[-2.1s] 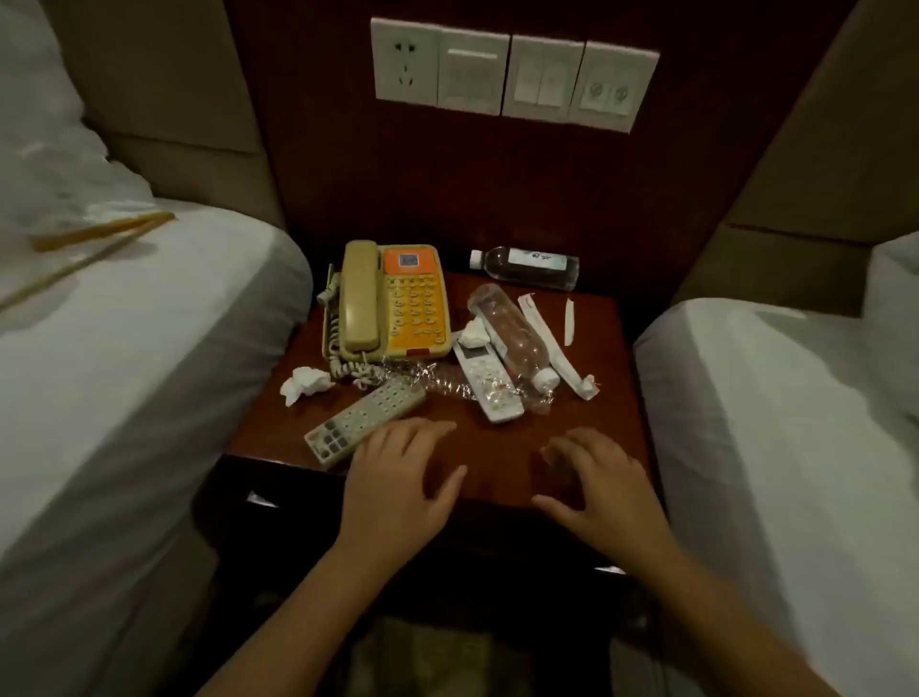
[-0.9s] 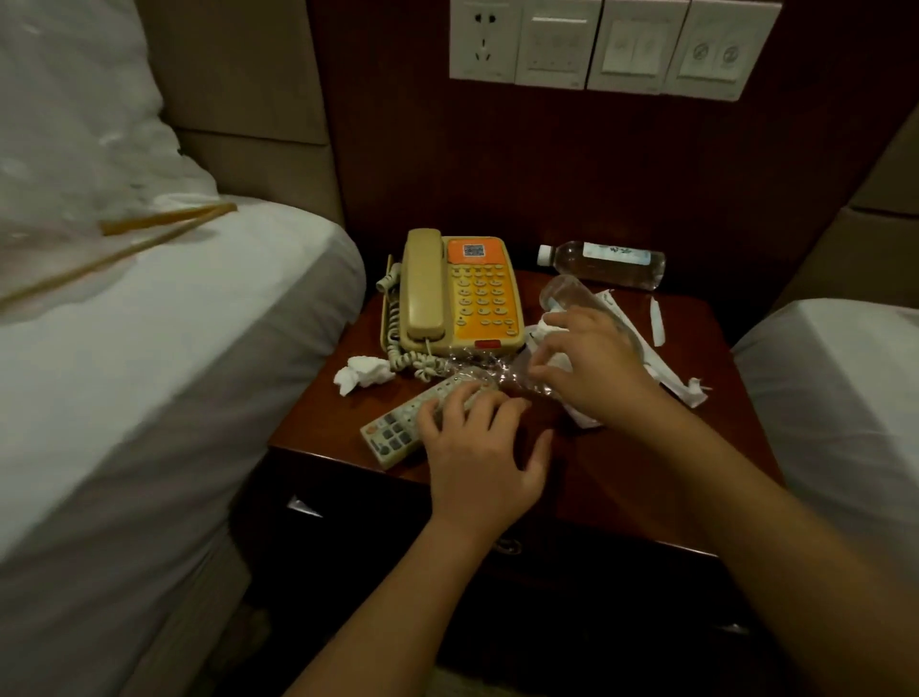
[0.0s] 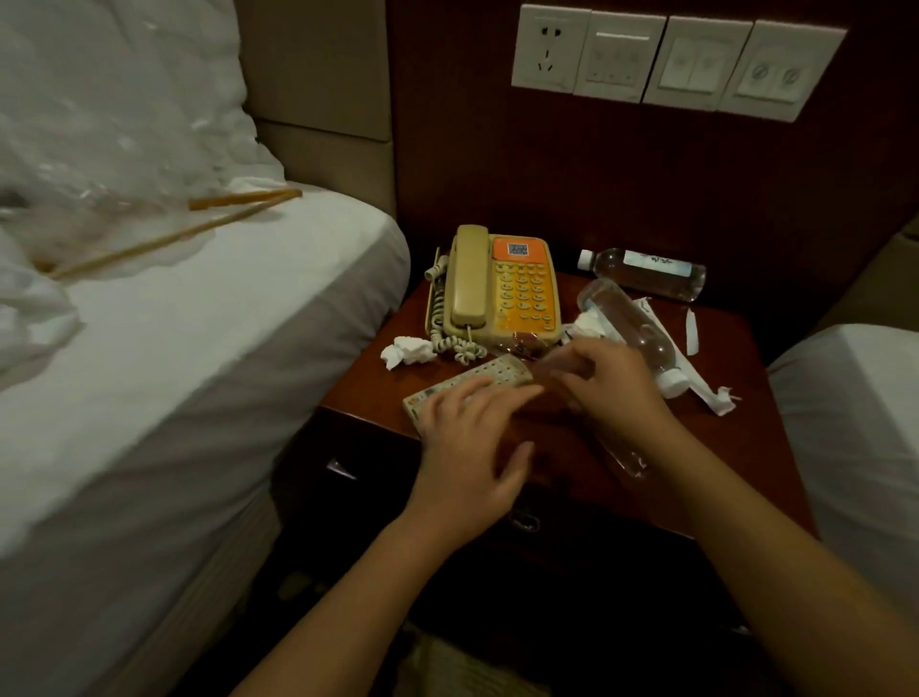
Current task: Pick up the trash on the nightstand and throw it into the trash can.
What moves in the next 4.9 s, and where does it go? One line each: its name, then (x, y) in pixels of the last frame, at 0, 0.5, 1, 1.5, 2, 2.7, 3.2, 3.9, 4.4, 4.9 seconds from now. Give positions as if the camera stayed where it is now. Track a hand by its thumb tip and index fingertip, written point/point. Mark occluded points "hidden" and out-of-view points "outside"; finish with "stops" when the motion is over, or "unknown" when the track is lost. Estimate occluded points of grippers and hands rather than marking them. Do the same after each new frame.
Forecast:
clear plastic wrapper: (550, 365) (468, 400) (368, 442) (269, 506) (131, 660) (136, 666) (418, 413) (347, 549) (265, 646) (265, 646)
black trash can with plastic liner: hidden outside outside outside outside outside (383, 612) (390, 624) (366, 601) (389, 623)
crumpled white tissue: (406, 351) (406, 351) (406, 351) (406, 351) (406, 351) (406, 351) (406, 351) (406, 351) (406, 351) (384, 363)
left hand: (531, 448)/(534, 389) outside outside outside outside outside outside/(251, 610) outside/(258, 586) outside/(233, 584) outside/(254, 602)
right hand: (552, 370)/(541, 360) (470, 424)/(460, 410) (412, 451)/(397, 440) (326, 498)/(310, 488) (204, 623)/(183, 623) (216, 610)/(204, 605) (410, 398)/(412, 378) (391, 496)/(387, 457) (385, 405)/(379, 376) (396, 361)/(392, 349)

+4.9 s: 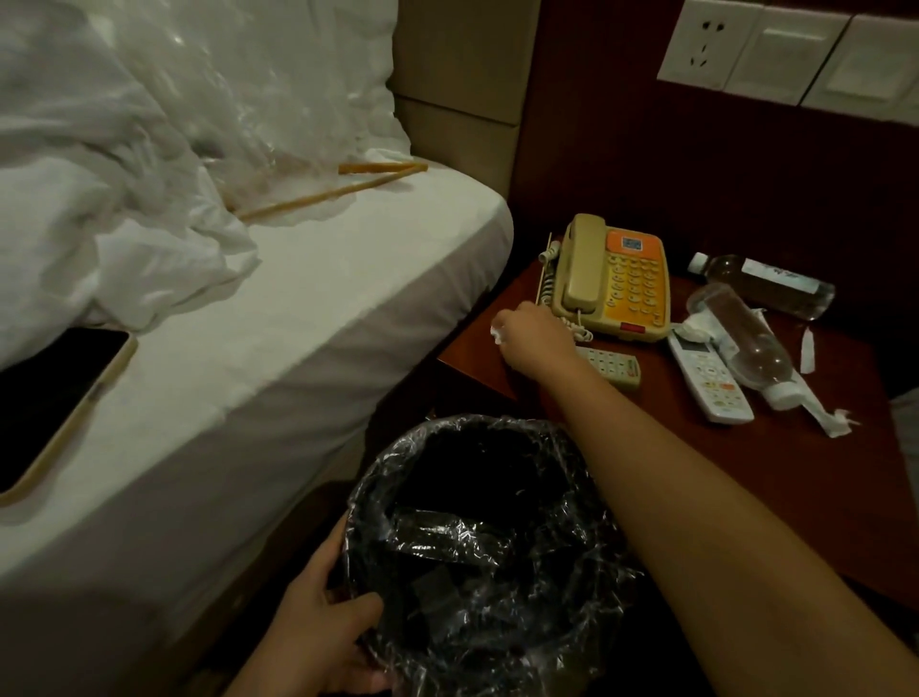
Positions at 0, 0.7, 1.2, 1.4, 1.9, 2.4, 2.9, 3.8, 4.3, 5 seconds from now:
black trash can with plastic liner: (488, 553) (532, 578) (584, 584) (577, 593) (591, 603) (595, 604) (605, 605) (600, 607) (594, 599) (588, 525)
crumpled white tissue: (498, 332) (542, 556) (595, 565) stops
long white paper wrapper: (807, 397) (807, 397) (807, 397) (807, 397) (807, 397) (804, 379) (825, 385) (555, 588) (577, 658) (590, 603)
small white tissue wad: (694, 329) (694, 329) (694, 329) (694, 329) (694, 329) (694, 329) (694, 329) (694, 329) (694, 329) (713, 305)
left hand: (389, 614)/(385, 508) (433, 620)/(434, 517) (487, 668)/(490, 538) (473, 627)/(482, 516) (469, 609)/(478, 489) (470, 612)/(481, 491) (473, 614)/(494, 499) (481, 620)/(498, 495) (459, 605)/(502, 492) (422, 502)/(483, 406)
right hand: (506, 333)/(501, 321) (529, 533)/(518, 494) (596, 519)/(572, 469) (599, 518)/(576, 471) (637, 497)/(625, 461) (807, 426)/(823, 390) (847, 424)/(842, 408) (567, 640)/(555, 618) (563, 583)/(548, 551) (683, 337)/(676, 321)

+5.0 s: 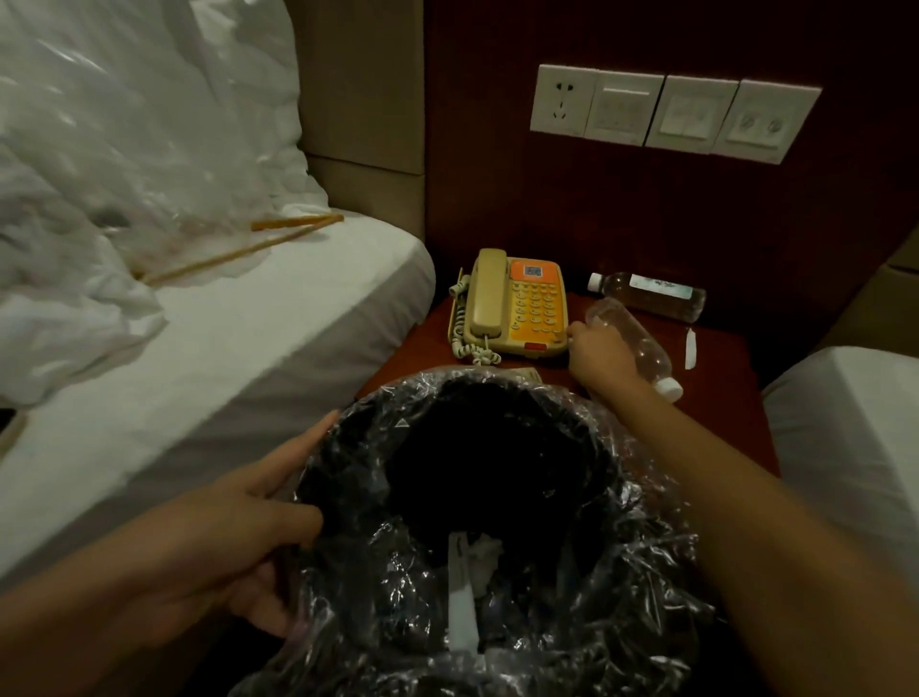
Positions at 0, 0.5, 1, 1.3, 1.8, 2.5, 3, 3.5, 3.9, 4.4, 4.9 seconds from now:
black trash can with plastic liner: (481, 532) (502, 522) (492, 543) (499, 544) (504, 535) (506, 554) (514, 552) (504, 553) (479, 568) (369, 615) outside
small white tissue wad: (576, 317) (556, 285) (544, 588) stops
short white paper strip: (691, 348) (691, 348) (691, 348) (691, 348) (695, 340) (688, 365) (690, 349) (693, 319) (487, 564) outside outside
left hand: (316, 535)/(366, 433) (346, 517)/(398, 406) (343, 539)/(390, 425) (343, 531)/(386, 429) (350, 540)/(401, 438) (358, 540)/(399, 440) (358, 543)/(403, 441) (350, 565)/(401, 452) (340, 566)/(376, 447) outside/(251, 561) outside
right hand: (579, 350)/(574, 336) (540, 292)/(541, 277) (494, 474)/(467, 431) (567, 374)/(554, 345) (660, 374)/(662, 371) (665, 393)/(678, 350) (681, 376)/(670, 380) (710, 310)/(701, 297) (486, 538)/(453, 510) (444, 535)/(445, 453) (311, 688)/(287, 634)

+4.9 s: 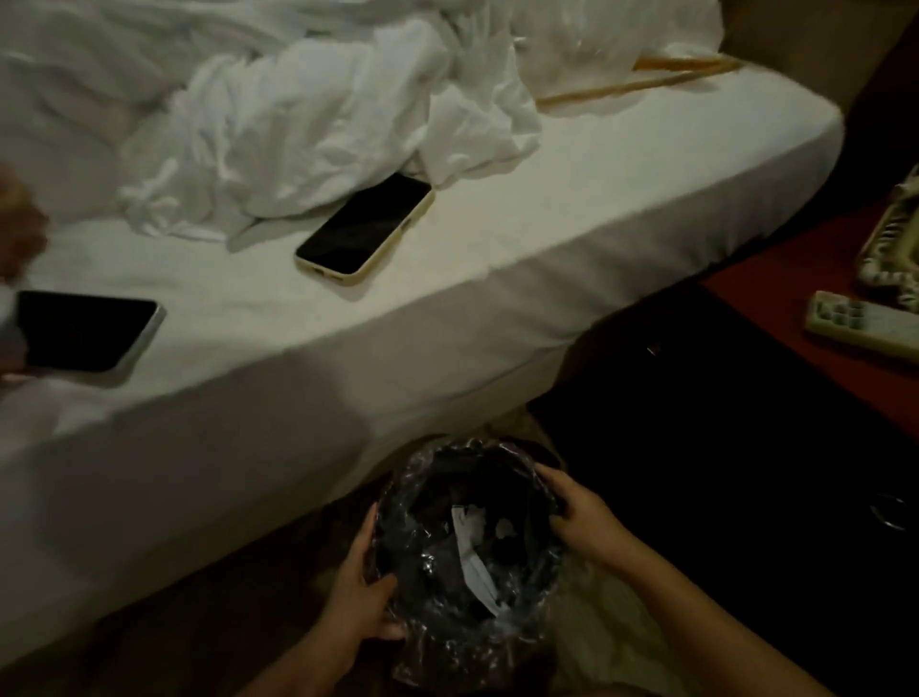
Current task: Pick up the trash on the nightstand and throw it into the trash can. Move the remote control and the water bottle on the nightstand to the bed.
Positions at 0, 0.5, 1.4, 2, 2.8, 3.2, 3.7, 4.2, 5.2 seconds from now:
black trash can with plastic liner: (467, 546) (408, 557) (363, 571) hidden hidden hidden hidden hidden hidden
beige remote control: (866, 325) (866, 325) (866, 325) (866, 325) (866, 325) (866, 325) (866, 325) (866, 325) outside
left hand: (412, 573)/(382, 501) (334, 602)/(314, 533) (325, 598)/(279, 576) (752, 441)/(704, 306) outside outside outside outside outside
right hand: (541, 514)/(532, 462) (487, 518)/(472, 456) (408, 563)/(429, 492) (806, 389)/(876, 323) outside outside unknown

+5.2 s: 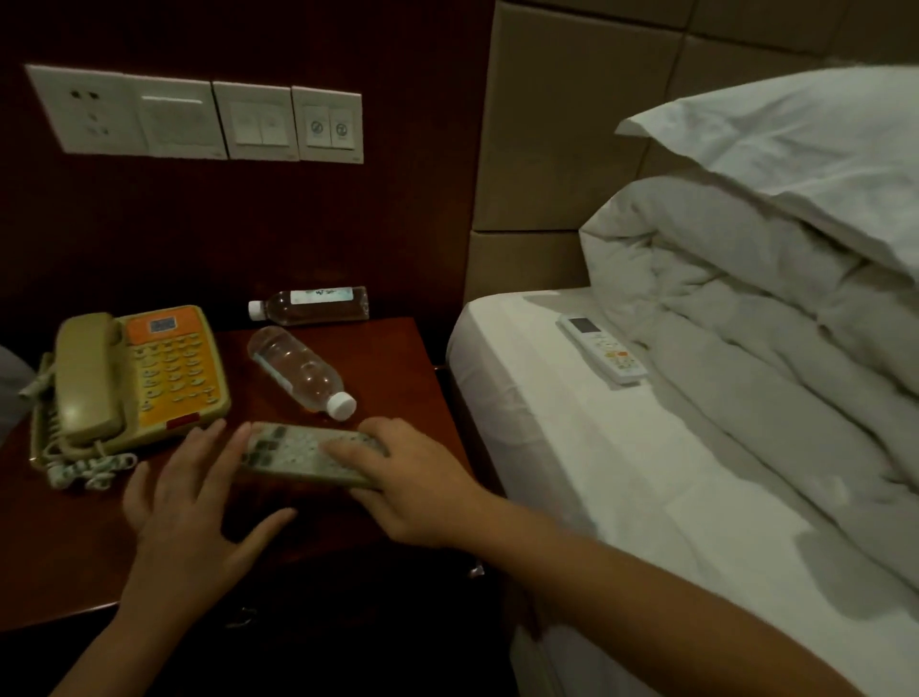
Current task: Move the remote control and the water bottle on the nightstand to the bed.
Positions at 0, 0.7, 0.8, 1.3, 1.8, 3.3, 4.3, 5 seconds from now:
beige remote control: (313, 453) (565, 350) stops
clear water bottle with white cap: (300, 371) (300, 371) (300, 371) (292, 370) (311, 366) (678, 413) hidden hidden
left hand: (290, 497)/(251, 430) (298, 505)/(269, 442) (299, 504)/(267, 441) (293, 514)/(264, 438) (295, 507)/(273, 435) (657, 444)/(653, 380) (355, 381)/(321, 322) (359, 383)/(328, 328)
right hand: (353, 488)/(332, 434) (574, 380)/(585, 360) (573, 381)/(587, 360) (305, 423)/(331, 381) (334, 387)/(348, 361) (710, 420)/(717, 390) (332, 330)/(339, 287) (326, 330)/(340, 301)

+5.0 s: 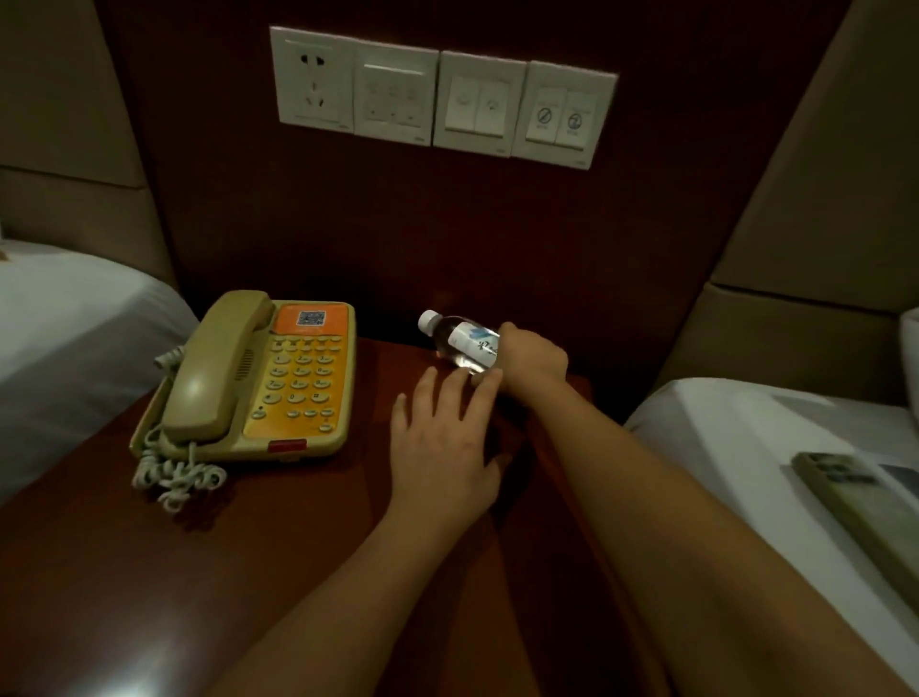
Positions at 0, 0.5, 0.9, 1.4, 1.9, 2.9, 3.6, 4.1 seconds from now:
clear water bottle with white cap: (474, 345) outside hidden outside stops
beige and orange telephone: (256, 377) (256, 377) (256, 377) (256, 377) (251, 381) (297, 449) outside outside
left hand: (505, 458)/(487, 372) (510, 482)/(500, 400) (501, 487)/(490, 411) (368, 591)/(378, 488) (202, 429)/(141, 353) (277, 546)/(230, 412) outside/(887, 407) outside
right hand: (479, 368)/(504, 337) outside outside outside (310, 394)/(375, 356) (397, 470)/(376, 448) outside outside

